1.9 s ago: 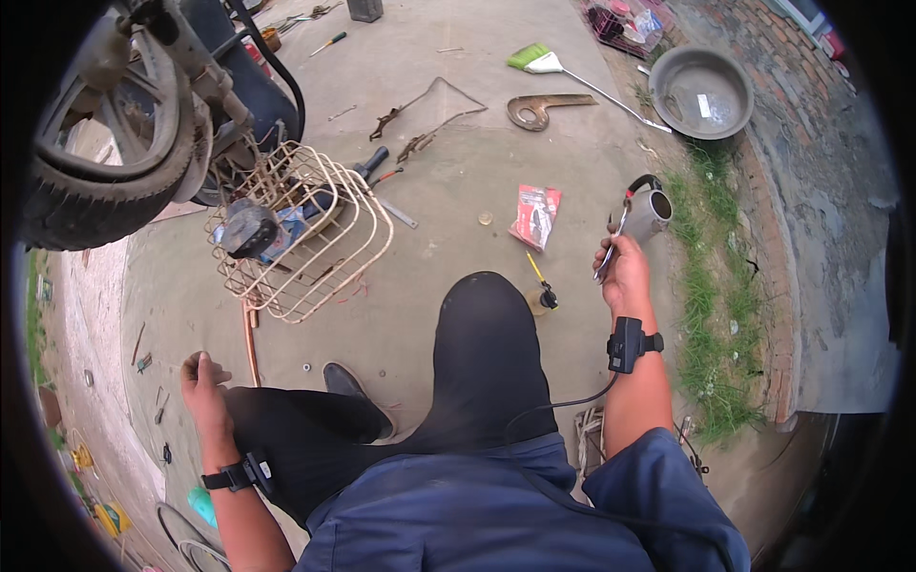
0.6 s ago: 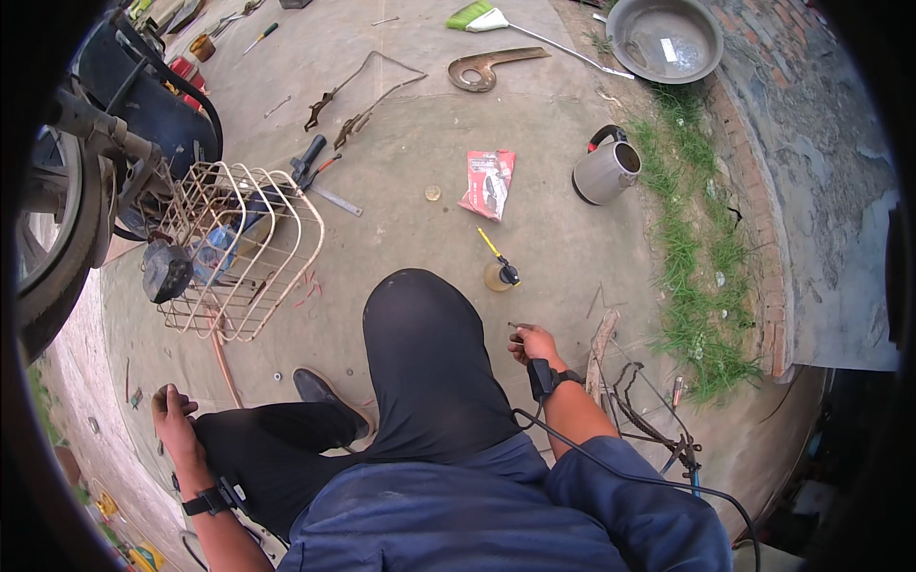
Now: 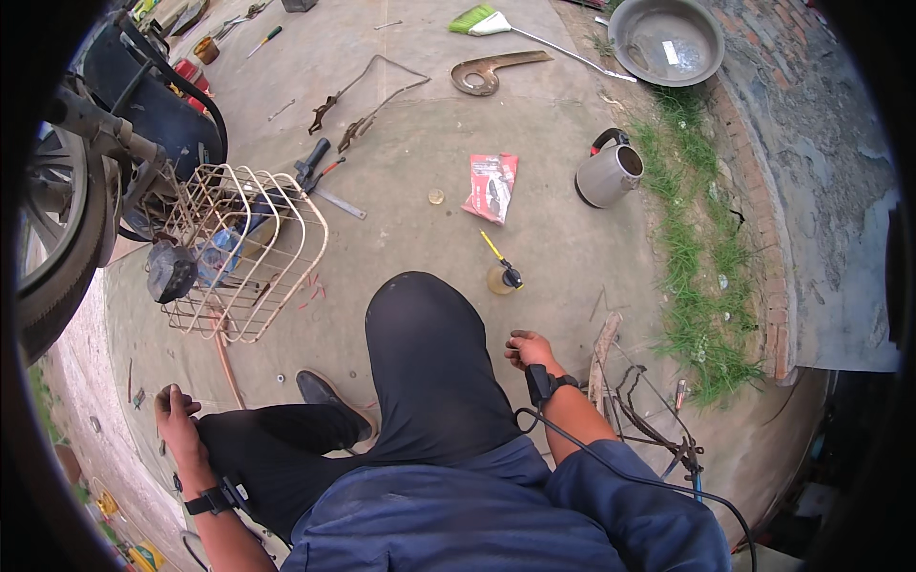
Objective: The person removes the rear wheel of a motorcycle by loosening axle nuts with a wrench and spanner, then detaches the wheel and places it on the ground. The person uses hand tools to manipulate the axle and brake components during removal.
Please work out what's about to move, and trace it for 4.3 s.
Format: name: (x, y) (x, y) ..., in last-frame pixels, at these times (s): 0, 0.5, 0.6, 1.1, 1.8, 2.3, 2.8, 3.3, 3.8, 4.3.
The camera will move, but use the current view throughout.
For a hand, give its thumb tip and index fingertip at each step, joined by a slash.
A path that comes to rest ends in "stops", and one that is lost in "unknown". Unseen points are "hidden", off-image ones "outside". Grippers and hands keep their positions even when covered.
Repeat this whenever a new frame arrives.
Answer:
left hand: (172, 383)/(177, 385) (172, 382)/(177, 384) (172, 382)/(177, 384) (174, 383)/(179, 384) (182, 384)/(185, 384) (175, 382)/(180, 384) (67, 372)/(43, 363) unknown

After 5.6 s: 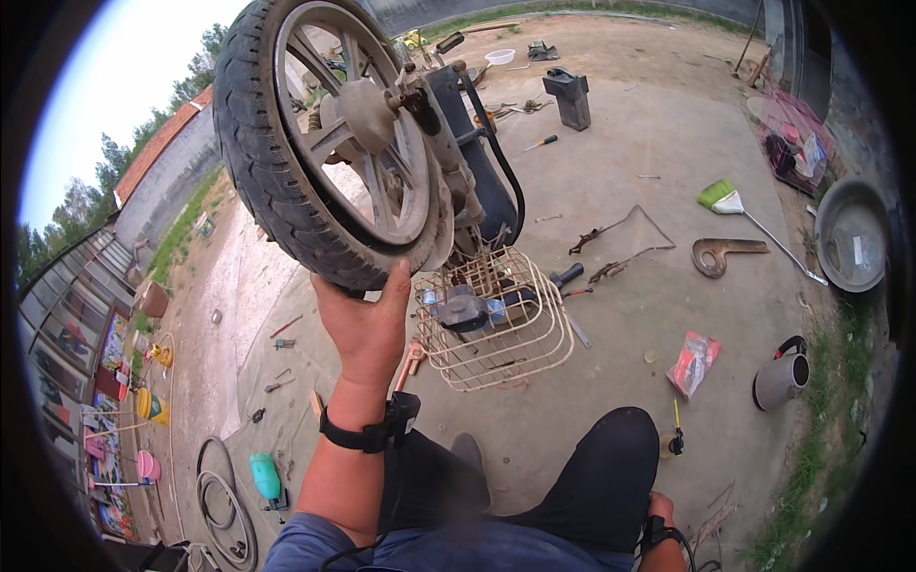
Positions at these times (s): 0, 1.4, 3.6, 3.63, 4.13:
left hand: (401, 264)/(345, 236) (381, 358)/(363, 341) unknown

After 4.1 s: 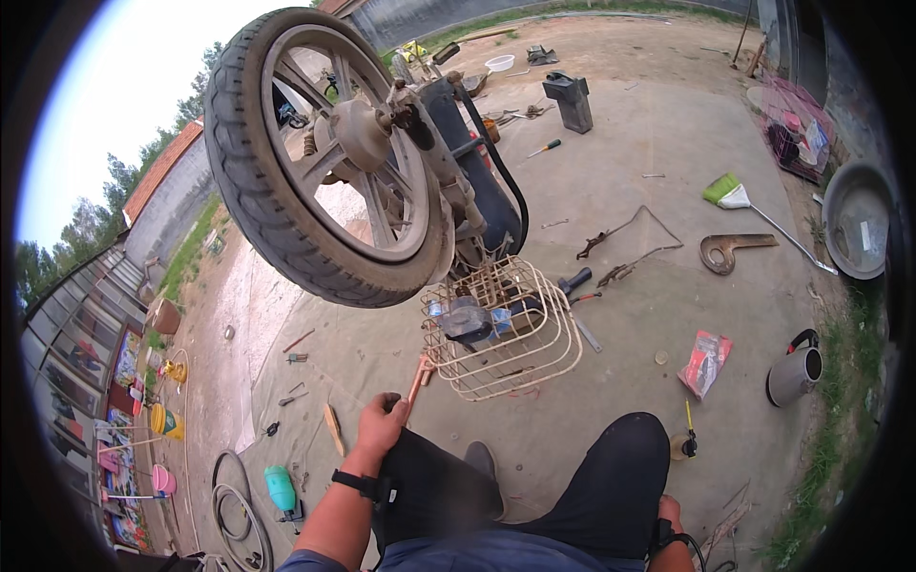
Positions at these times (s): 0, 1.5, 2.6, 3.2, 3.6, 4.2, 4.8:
silver ring wrench: hidden hidden hidden hidden hidden (712, 476) (698, 387)
left hand: (404, 401)/(397, 399) (376, 273)/(308, 259) (382, 278)/(313, 261) (389, 281)/(320, 262) (391, 304)/(324, 280) (363, 361)/(338, 344) (398, 412)/(396, 408)
right hand: (657, 496)/(649, 497) (657, 499)/(651, 502) (657, 498)/(652, 497) (660, 500)/(656, 498) (676, 505)/(674, 500) (710, 499)/(716, 481) (661, 433)/(665, 418)

